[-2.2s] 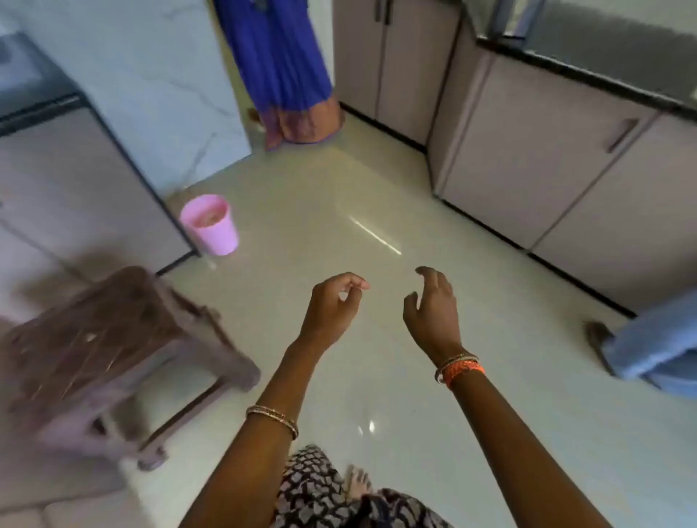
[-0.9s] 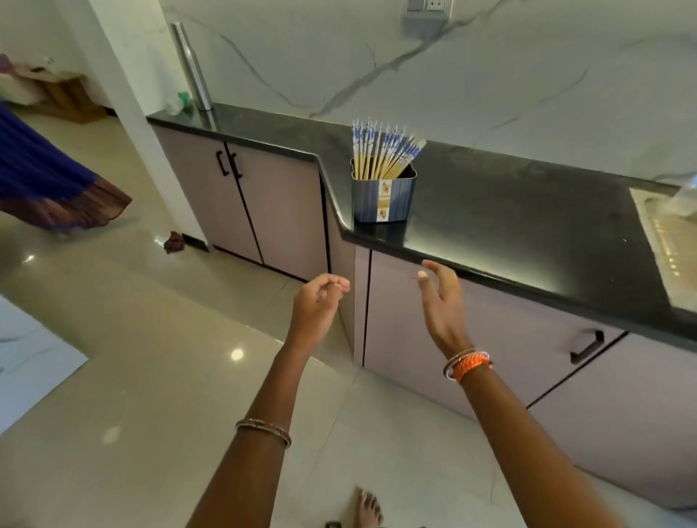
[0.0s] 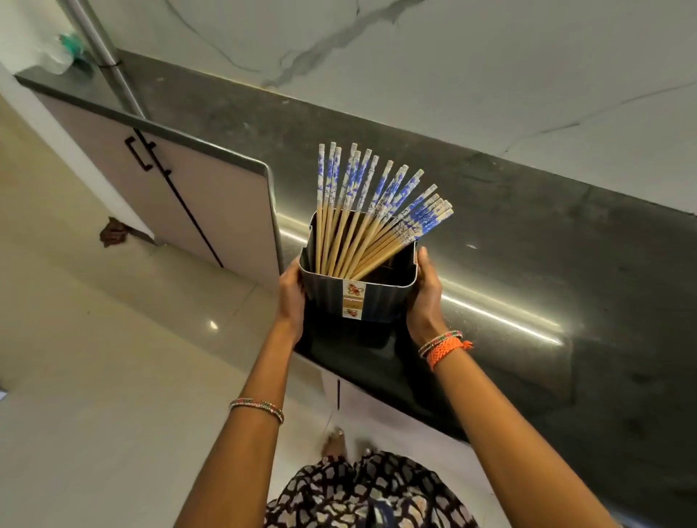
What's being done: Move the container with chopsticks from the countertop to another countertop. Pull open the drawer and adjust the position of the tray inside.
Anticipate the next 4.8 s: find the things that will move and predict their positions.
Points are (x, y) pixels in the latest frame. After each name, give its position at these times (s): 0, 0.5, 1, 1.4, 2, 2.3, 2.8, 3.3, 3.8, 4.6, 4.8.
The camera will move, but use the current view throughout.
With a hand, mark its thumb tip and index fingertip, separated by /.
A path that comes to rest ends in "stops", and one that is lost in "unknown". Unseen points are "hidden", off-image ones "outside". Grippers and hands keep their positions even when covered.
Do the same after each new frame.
dark ribbed chopstick container: (357, 283) (356, 254) (190, 445) outside hidden hidden hidden hidden hidden hidden hidden
left hand: (302, 257)/(332, 256) (282, 217)/(323, 205) (44, 517)/(71, 457) unknown
right hand: (417, 246)/(388, 243) (395, 189)/(365, 200) (168, 363)/(146, 391) outside unknown

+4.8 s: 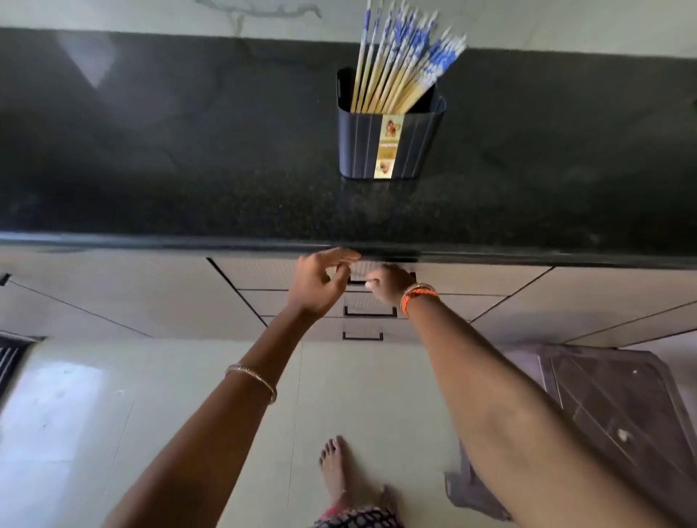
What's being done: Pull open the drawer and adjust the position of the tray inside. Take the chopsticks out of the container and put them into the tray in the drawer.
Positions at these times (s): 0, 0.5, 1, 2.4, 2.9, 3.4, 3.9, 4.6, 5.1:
kitchen drawer with black handle: (368, 277) (384, 285) (385, 323) (374, 353) stops
white slotted plastic tray: hidden hidden (426, 300) (397, 315) (388, 356) (382, 458) (380, 458) (382, 445) (382, 445)
left hand: (344, 261)/(358, 251) (356, 295)/(350, 279) (356, 391)/(350, 371) (343, 341)/(350, 305) (328, 376)/(333, 368) (320, 517)/(321, 501) (331, 514)/(330, 484) (372, 142)/(384, 111) (372, 109)/(385, 108)
right hand: (369, 282)/(368, 283) (368, 315)/(369, 318) (383, 393)/(377, 375) (407, 350)/(416, 342) (430, 388)/(416, 386) (435, 506)/(414, 492) (432, 490)/(417, 473) (491, 112)/(479, 110) (439, 61)/(439, 77)

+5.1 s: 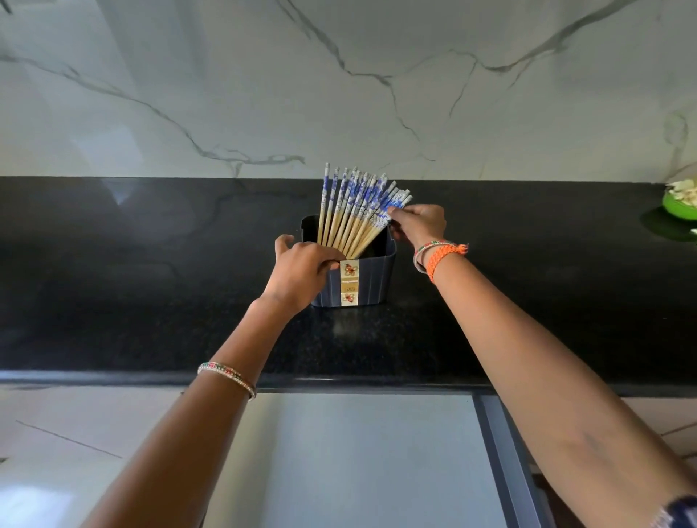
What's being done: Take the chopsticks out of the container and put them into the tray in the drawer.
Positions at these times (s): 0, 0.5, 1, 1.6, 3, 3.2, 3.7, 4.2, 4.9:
pair of blue-patterned wooden chopsticks: (379, 226) (389, 234) (453, 394) outside outside stops
pair of blue-patterned wooden chopsticks: hidden hidden hidden hidden hidden (374, 252) (379, 240) (483, 239) outside
left hand: (329, 256)/(342, 253) (313, 285)/(327, 271) (268, 464)/(294, 416) outside (321, 319)/(327, 279) (318, 289)/(323, 264) (311, 284)/(320, 273) (286, 342)/(299, 314) outside
right hand: (390, 212)/(392, 223) (414, 202)/(416, 207) (538, 399)/(546, 423) outside (418, 273)/(408, 281) (385, 230)/(402, 254) (397, 209)/(396, 221) (549, 205)/(529, 216) outside

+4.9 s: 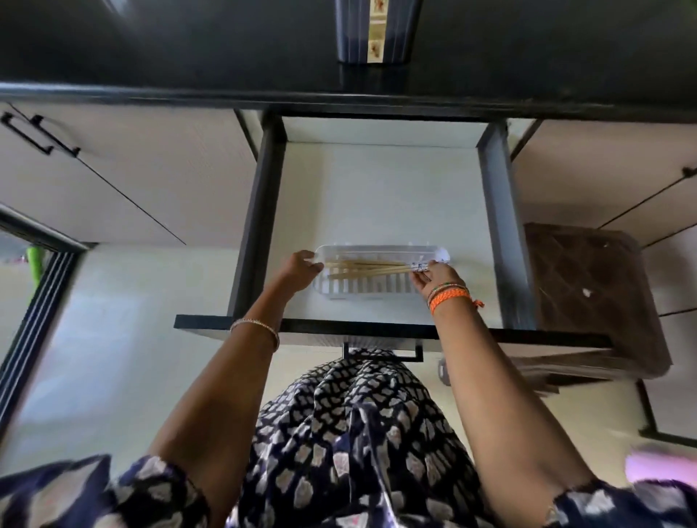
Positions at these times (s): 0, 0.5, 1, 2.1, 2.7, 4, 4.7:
pair of blue-patterned wooden chopsticks: hidden hidden hidden outside outside (380, 268) (374, 280)
left hand: (321, 268)/(312, 259) (318, 271)/(317, 267) (319, 265)/(313, 253) outside outside (316, 267)/(312, 263) (313, 269)/(311, 259)

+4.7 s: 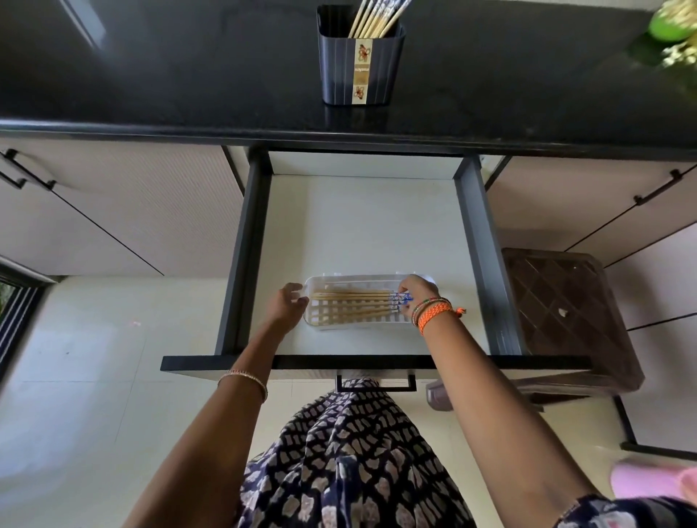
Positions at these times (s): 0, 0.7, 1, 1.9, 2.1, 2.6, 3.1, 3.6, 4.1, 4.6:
pair of blue-patterned wooden chopsticks: hidden hidden (397, 11) outside outside (399, 257) (379, 301) (365, 307) hidden hidden
left hand: (304, 302)/(301, 291) (332, 71)/(327, 44) (341, 45)/(337, 16) (346, 25)/(345, 2) (357, 28)/(360, 4) (316, 253)/(308, 242) (298, 312)/(304, 311) (303, 311)/(309, 315) (308, 245)/(308, 228) (340, 29)/(339, 1)
right hand: (404, 293)/(404, 286) (427, 47)/(418, 57) outside/(403, 12) outside outside (443, 250)/(445, 252) (409, 289)/(408, 289) (395, 298)/(396, 296) (397, 234)/(393, 229) (428, 17)/(416, 17)

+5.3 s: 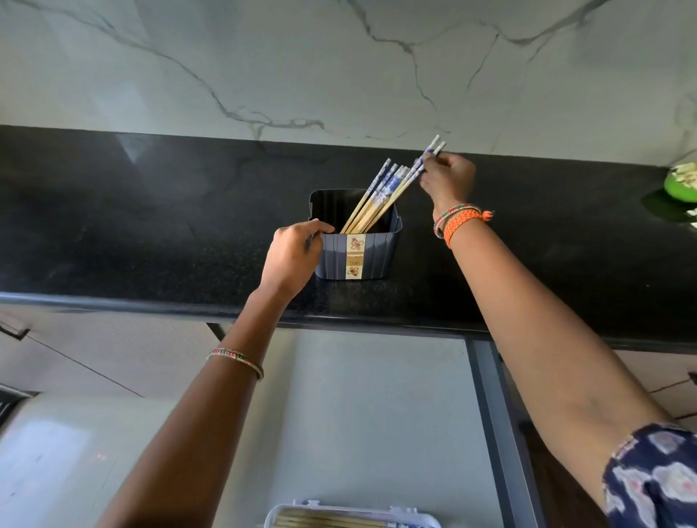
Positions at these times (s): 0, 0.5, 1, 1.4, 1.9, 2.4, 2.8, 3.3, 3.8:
pair of blue-patterned wooden chopsticks: (400, 189) (463, 253) outside outside outside hidden hidden hidden hidden
pair of blue-patterned wooden chopsticks: hidden hidden hidden hidden hidden hidden hidden (385, 204) (402, 190)
left hand: (316, 234)/(328, 223) (298, 299)/(313, 275) outside/(259, 505) outside outside (293, 377)/(303, 352) (318, 237)/(322, 212) (329, 232)/(333, 222) (327, 227)/(333, 214)
right hand: (424, 158)/(416, 167) (530, 239)/(524, 240) outside outside outside (400, 359)/(397, 363) (420, 210)/(416, 220) (396, 179)/(401, 190) (425, 156)/(424, 161)

